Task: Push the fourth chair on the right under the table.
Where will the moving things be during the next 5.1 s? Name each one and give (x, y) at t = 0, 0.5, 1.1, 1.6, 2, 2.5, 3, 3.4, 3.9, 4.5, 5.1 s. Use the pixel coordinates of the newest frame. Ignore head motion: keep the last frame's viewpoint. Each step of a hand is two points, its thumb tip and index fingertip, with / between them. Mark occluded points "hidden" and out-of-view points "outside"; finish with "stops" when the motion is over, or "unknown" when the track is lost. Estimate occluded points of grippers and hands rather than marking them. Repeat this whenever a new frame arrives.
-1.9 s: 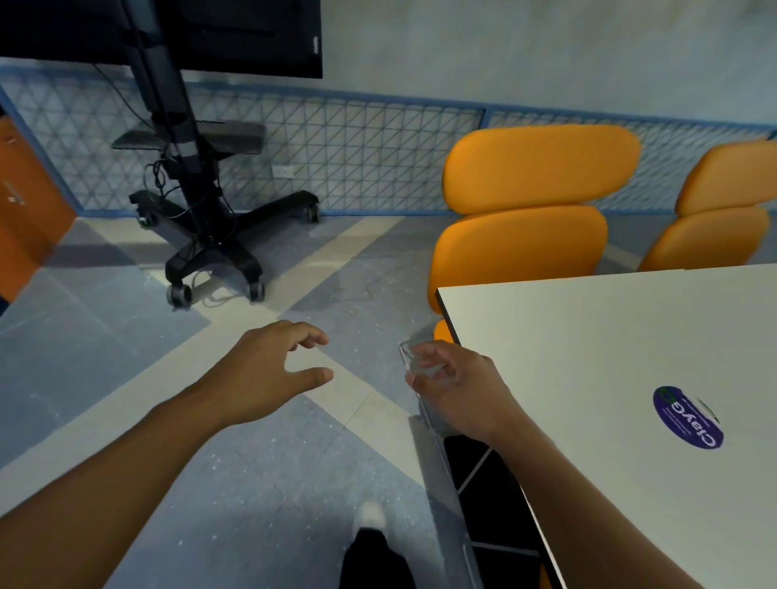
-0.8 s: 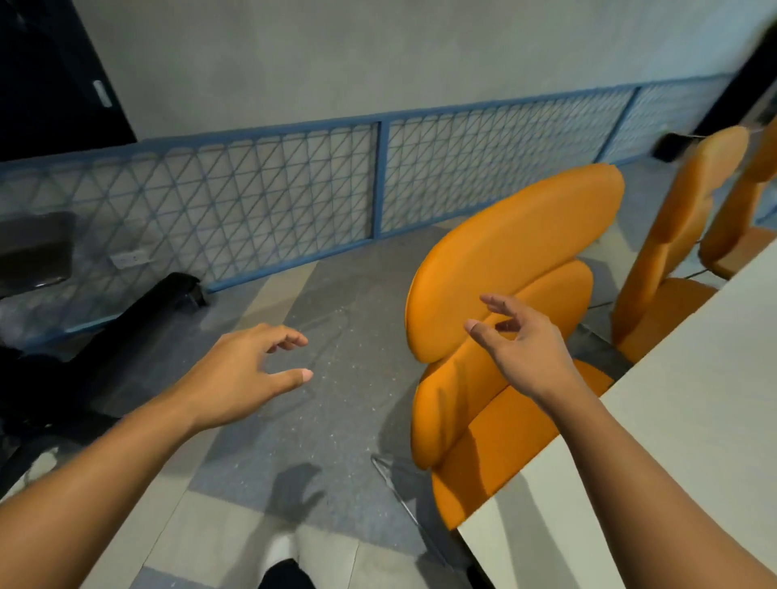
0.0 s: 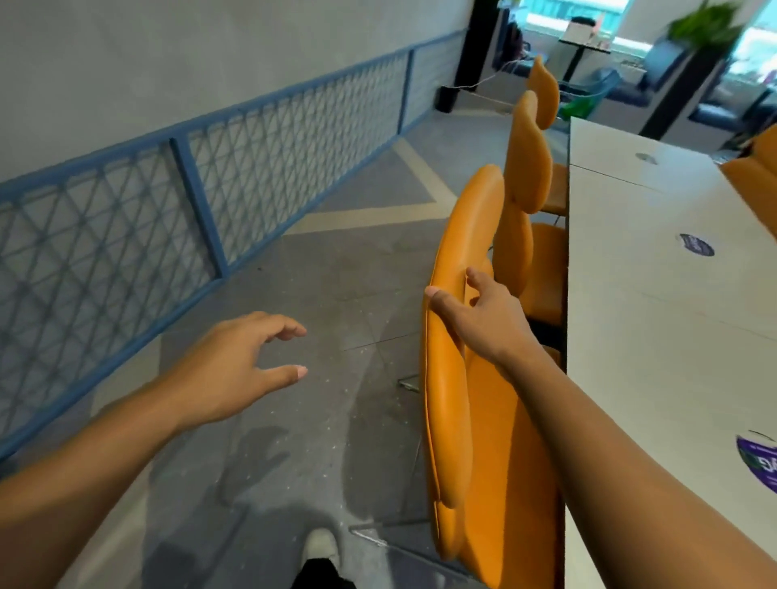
orange padded chair: (464, 376) (464, 376) (457, 322) (457, 324) (460, 332) (461, 343) (463, 352) (463, 353) (467, 336) (483, 350) (485, 348)
left hand: (308, 375)/(310, 333) (405, 274)/(426, 221) (428, 256)/(474, 218) (434, 236)/(484, 221) (431, 236)/(476, 237) (427, 237)/(468, 236) (426, 245)/(475, 238) (426, 243)/(468, 236) (438, 219)/(479, 224) (453, 239)/(490, 233) (457, 232)/(502, 235)
right hand: (430, 281)/(474, 259) (431, 261)/(475, 246) (431, 261)/(473, 248) (421, 261)/(466, 266) (422, 259)/(468, 262) (426, 256)/(466, 286) (427, 254)/(474, 295) (423, 279)/(464, 326) (425, 256)/(446, 297) (444, 270)/(465, 314) (447, 266)/(483, 311)

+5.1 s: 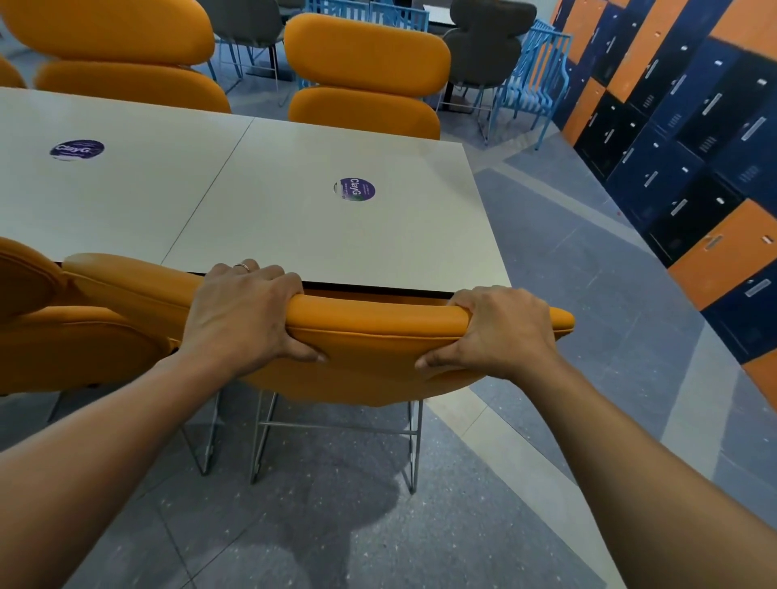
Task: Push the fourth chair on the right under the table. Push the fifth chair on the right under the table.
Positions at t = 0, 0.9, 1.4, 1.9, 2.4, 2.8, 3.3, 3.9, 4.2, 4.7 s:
orange padded chair: (346, 352) (340, 338) stops
orange padded chair: (49, 328) (49, 328) (49, 328) (49, 328) (49, 328) (49, 328) outside outside outside outside
left hand: (334, 355)/(298, 302) (261, 409)/(240, 339) outside outside outside outside outside outside outside outside
right hand: (412, 356)/(445, 314) (407, 335)/(411, 310) (198, 453)/(209, 413) outside outside outside outside outside outside outside

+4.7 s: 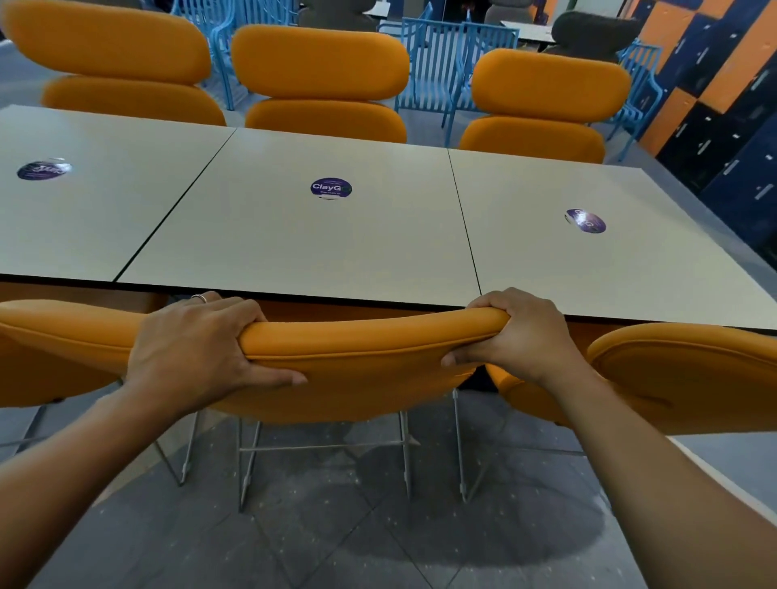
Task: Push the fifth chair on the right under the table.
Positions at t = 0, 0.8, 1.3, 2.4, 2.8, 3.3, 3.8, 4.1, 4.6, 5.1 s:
orange padded chair: (313, 364) (292, 381) (287, 389) (251, 387) (266, 384) (277, 379) (275, 377) stops
left hand: (305, 379)/(262, 334) (224, 417)/(181, 370) (252, 426)/(190, 392) (126, 432)/(93, 387) (186, 418)/(142, 379) (219, 406)/(168, 370) (202, 406)/(173, 353) (176, 398)/(139, 343) (179, 411)/(130, 371) (163, 409)/(119, 361)
right hand: (443, 357)/(462, 312) (377, 411)/(416, 353) (399, 410)/(427, 356) (306, 436)/(359, 377) (350, 418)/(388, 361) (368, 405)/(402, 348) (377, 402)/(411, 345) (359, 395)/(398, 340) (365, 405)/(401, 347) (362, 406)/(395, 350)

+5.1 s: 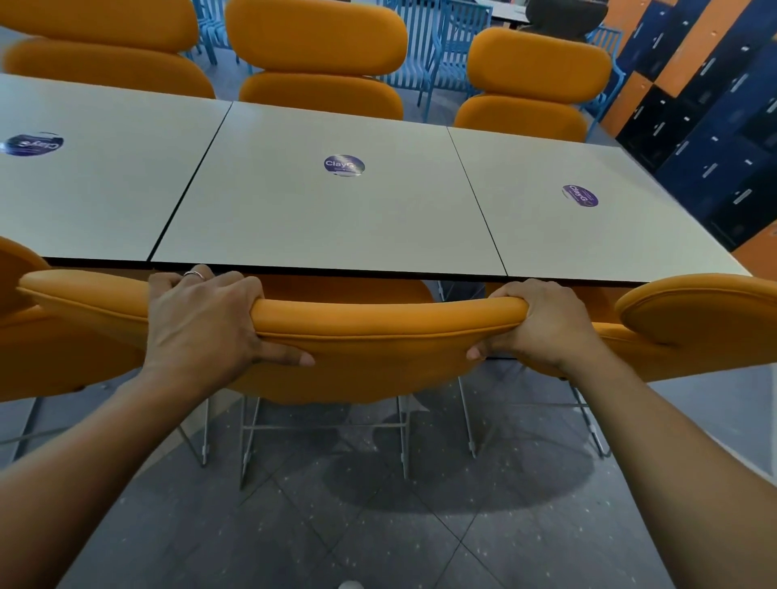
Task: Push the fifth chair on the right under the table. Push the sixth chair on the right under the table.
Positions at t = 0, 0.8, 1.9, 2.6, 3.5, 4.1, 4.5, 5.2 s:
orange padded chair: (322, 345) (327, 341) (356, 344) stops
orange padded chair: (43, 352) (43, 352) (43, 352) (43, 352) outside outside outside outside
left hand: (319, 358)/(256, 321) (282, 344)/(254, 286) outside outside outside outside outside outside
right hand: (468, 352)/(484, 304) (438, 351)/(450, 297) outside outside outside outside outside outside

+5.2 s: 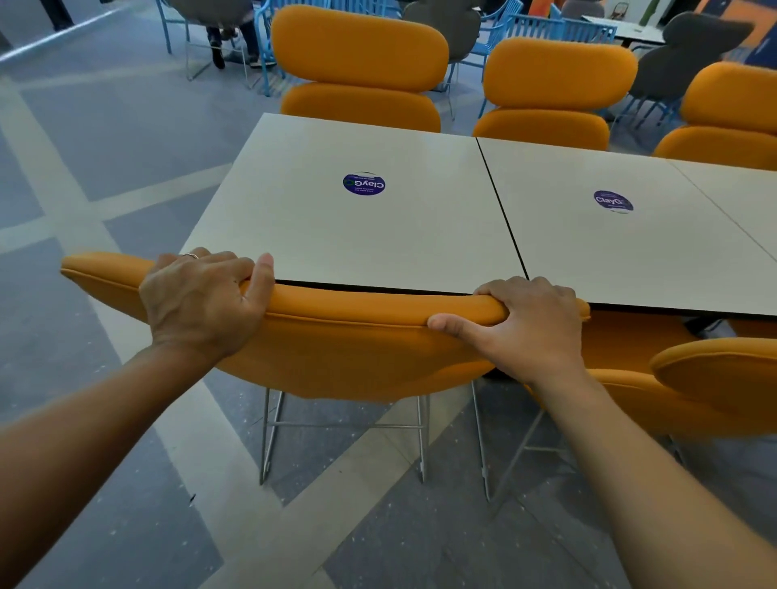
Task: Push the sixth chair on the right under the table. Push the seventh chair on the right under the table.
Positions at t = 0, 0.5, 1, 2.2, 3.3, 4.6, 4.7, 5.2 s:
orange padded chair: (340, 340) (331, 341) (339, 348) (322, 360) (323, 366) (302, 364) stops
left hand: (263, 249)/(251, 283) (241, 250)/(239, 295) (265, 263)/(260, 301) (224, 278)/(223, 313) (226, 290)/(225, 325) (4, 286)/(28, 283) outside/(8, 276) (40, 214)/(51, 213)
right hand: (439, 315)/(472, 303) (430, 315)/(465, 303) (451, 323)/(479, 305) (420, 345)/(459, 324) (427, 358)/(460, 332) (249, 310)/(269, 300) (226, 296)/(247, 281) (192, 200)/(208, 189)

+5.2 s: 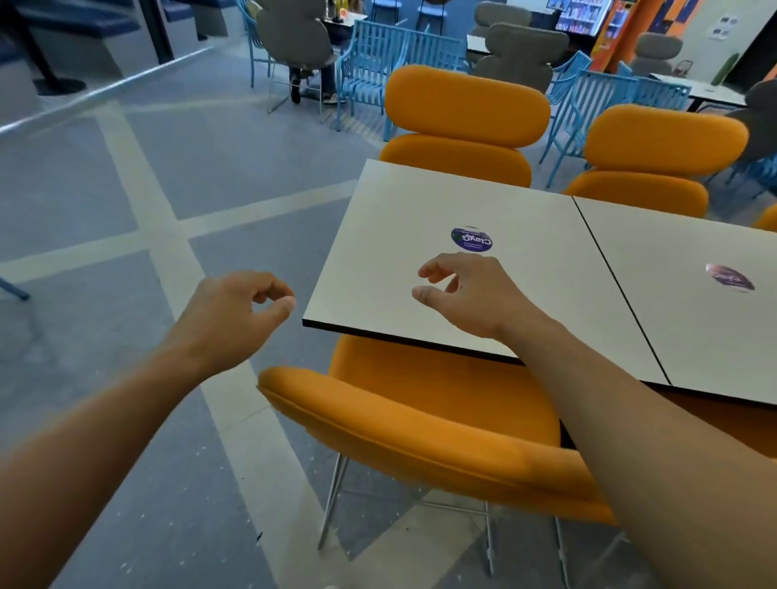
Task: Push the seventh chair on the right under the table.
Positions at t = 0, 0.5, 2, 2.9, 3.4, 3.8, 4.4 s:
left hand: (292, 295)/(291, 291) (233, 246)/(238, 246) (236, 111)/(240, 114) (308, 67)/(310, 69) (368, 62)/(372, 65) (399, 59)/(403, 62) (420, 49)/(429, 53)
right hand: (415, 286)/(418, 271) (337, 255)/(344, 245) (281, 134)/(289, 132) (343, 82)/(352, 81) (405, 53)/(408, 58) (427, 56)/(439, 58) (442, 64)/(460, 65)

